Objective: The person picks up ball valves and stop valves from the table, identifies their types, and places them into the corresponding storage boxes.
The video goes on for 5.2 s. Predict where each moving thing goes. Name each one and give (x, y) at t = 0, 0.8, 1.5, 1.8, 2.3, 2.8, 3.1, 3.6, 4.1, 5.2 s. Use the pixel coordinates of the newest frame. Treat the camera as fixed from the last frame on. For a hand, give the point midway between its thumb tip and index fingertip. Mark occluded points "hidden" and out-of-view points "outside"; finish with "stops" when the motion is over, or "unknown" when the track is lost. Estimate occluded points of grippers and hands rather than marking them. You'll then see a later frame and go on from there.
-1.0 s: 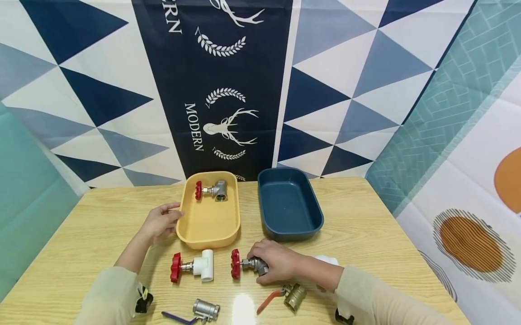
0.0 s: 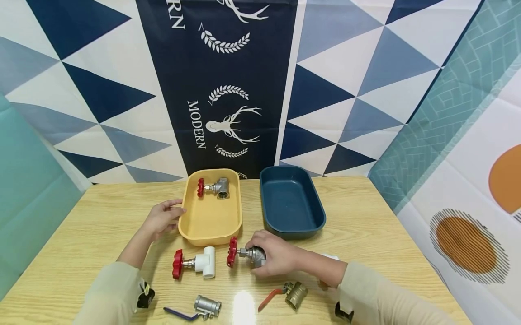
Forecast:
metal stop valve with red handwheel: (247, 254) (243, 241) (236, 231) (232, 226) (228, 222) (225, 218) (225, 216) (224, 213) (221, 212) (216, 209)
right hand: (257, 261) (253, 250) (245, 239) (242, 233) (238, 229) (235, 225) (235, 223) (234, 221) (232, 219) (227, 215)

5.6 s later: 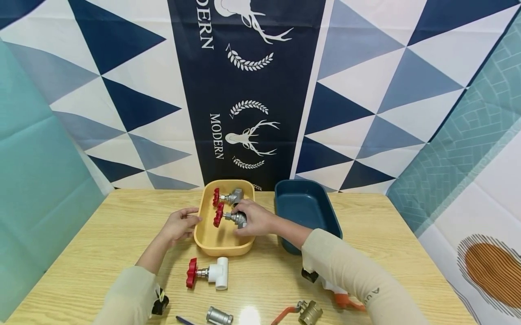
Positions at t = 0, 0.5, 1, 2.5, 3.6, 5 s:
metal stop valve with red handwheel: (231, 217) (230, 216) (229, 215) (226, 210) (221, 210) (220, 212)
right hand: (241, 223) (240, 222) (240, 221) (237, 215) (232, 215) (231, 216)

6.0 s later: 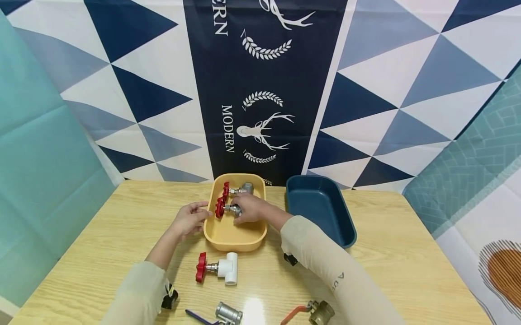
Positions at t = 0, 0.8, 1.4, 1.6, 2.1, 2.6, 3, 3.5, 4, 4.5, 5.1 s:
right hand: (241, 215) (242, 216) (243, 215) (243, 215) (243, 214) (241, 212) (241, 209) (241, 210) (244, 214) (245, 219) (240, 233)

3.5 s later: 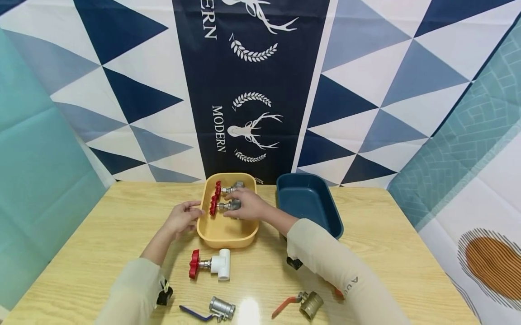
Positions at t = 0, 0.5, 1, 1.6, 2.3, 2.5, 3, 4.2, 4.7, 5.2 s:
right hand: (233, 207) (235, 211) (236, 216) (232, 229) (226, 251) (224, 256) (223, 264) (221, 271) (219, 275) (220, 279)

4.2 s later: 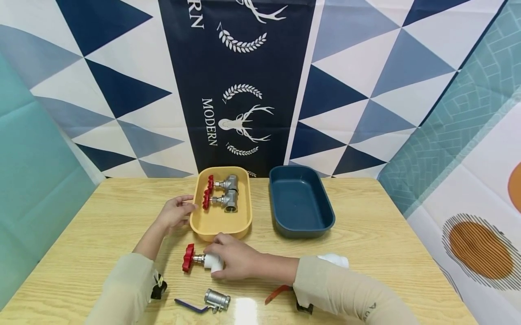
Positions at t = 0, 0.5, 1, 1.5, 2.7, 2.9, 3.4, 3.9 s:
white plastic stop valve with red handwheel: (204, 260) (205, 261) (204, 265) (206, 254) (215, 235) (216, 233) (219, 230) (220, 224)
right hand: (215, 265) (214, 268) (215, 272) (217, 262) (225, 241) (227, 240) (230, 236) (230, 231)

